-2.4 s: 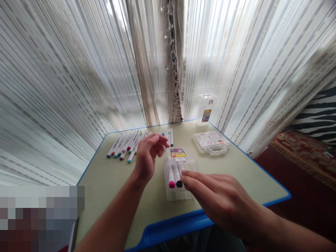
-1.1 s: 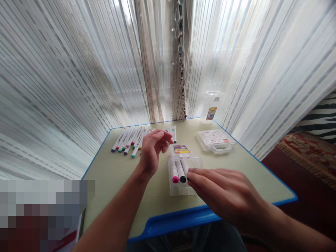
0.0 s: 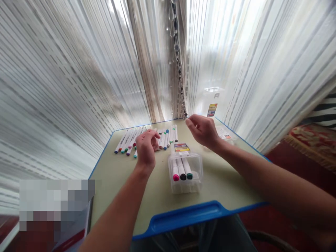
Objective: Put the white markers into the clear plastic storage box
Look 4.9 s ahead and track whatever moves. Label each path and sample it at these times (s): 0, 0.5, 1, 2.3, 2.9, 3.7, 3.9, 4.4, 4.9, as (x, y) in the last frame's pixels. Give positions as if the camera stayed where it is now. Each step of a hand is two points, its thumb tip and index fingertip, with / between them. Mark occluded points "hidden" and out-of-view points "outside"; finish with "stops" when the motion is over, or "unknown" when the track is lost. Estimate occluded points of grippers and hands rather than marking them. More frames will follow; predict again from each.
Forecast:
white marker with dark blue cap: (121, 142) (121, 142) (121, 142) (121, 142) (121, 142) (120, 135) (119, 133) (118, 128) (161, 104)
left hand: (156, 131)/(157, 139) (162, 134)/(152, 148) (167, 139)/(164, 147) (164, 138)/(164, 144) (163, 138)/(165, 144) (122, 143)/(118, 144) (124, 143)/(119, 144) (118, 133)/(118, 134) (159, 117)/(159, 112)
right hand: (188, 119)/(189, 127) (186, 129)/(186, 134) (183, 135)/(179, 137) (187, 132)/(181, 134) (188, 131)/(182, 133) (187, 132)/(181, 134) (187, 132)/(181, 135) (186, 133)/(182, 135) (186, 128)/(183, 127)

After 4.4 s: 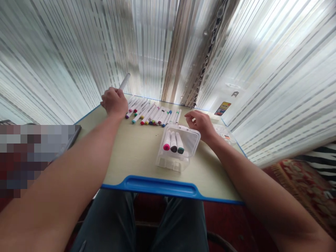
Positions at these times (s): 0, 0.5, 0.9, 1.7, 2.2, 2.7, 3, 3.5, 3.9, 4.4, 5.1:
white marker with dark blue cap: (122, 85) (178, 70) (184, 103) (185, 96) (185, 94) (195, 101) (198, 104) (196, 108) (196, 108) (196, 104) (193, 104)
left hand: (121, 90)/(120, 93) (170, 86)/(172, 82) (173, 107)/(181, 105) (169, 95)/(173, 94) (176, 96)/(170, 95) (179, 97)/(184, 99) (179, 96)/(184, 100) (187, 108)/(182, 107) (184, 107)/(182, 108) (177, 96)/(180, 103) (174, 97)/(177, 101)
right hand: (189, 118)/(184, 119) (191, 111)/(188, 110) (204, 104)/(206, 93) (208, 102)/(204, 102) (200, 95)/(203, 98) (217, 105)/(212, 107) (221, 106)/(210, 108) (207, 111)/(207, 113) (209, 111)/(208, 114) (222, 107)/(213, 109) (218, 107)/(213, 111)

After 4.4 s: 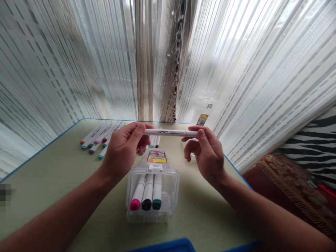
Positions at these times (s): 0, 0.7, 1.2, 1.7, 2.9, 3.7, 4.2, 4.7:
left hand: (147, 125)/(153, 130) (144, 126)/(149, 128) (147, 130)/(150, 128) (148, 127)/(151, 127) (148, 126)/(154, 129) (157, 133)/(153, 131) (145, 125)/(151, 128) (153, 131)/(152, 127)
right hand: (200, 129)/(191, 131) (196, 131)/(191, 133) (197, 129)/(191, 133) (193, 132)/(192, 128) (199, 128)/(191, 132) (192, 132)/(189, 135) (193, 133)/(190, 131) (190, 133)/(189, 131)

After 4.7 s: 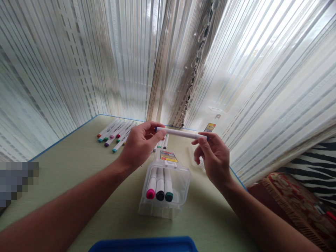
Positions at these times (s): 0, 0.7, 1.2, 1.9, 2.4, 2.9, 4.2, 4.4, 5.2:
left hand: (168, 132)/(166, 129) (168, 129)/(167, 132) (174, 138)/(169, 135) (164, 129)/(165, 128) (171, 134)/(167, 131) (175, 137)/(168, 137) (176, 140)/(169, 135) (174, 136)/(170, 134) (162, 127)/(166, 131)
right hand: (201, 138)/(199, 136) (206, 137)/(200, 134) (197, 140)/(198, 139) (208, 135)/(198, 137) (210, 133)/(199, 143) (197, 140)/(197, 138) (196, 140)/(197, 140) (199, 138)/(197, 139) (207, 134)/(197, 137)

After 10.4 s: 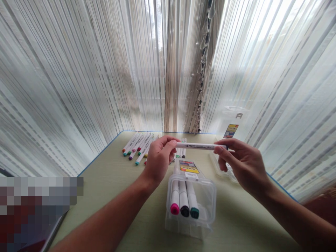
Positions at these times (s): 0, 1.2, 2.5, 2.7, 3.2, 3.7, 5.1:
left hand: (178, 142)/(181, 145) (177, 141)/(180, 144) (173, 141)/(178, 143) (173, 141)/(177, 142) (175, 139)/(176, 138) (177, 138)/(177, 141) (182, 137)/(180, 147)
right hand: (215, 147)/(215, 147) (216, 148)/(218, 148) (222, 144)/(219, 146) (222, 143)/(219, 145) (222, 144)/(219, 143) (222, 144)/(219, 143) (216, 147)/(217, 142)

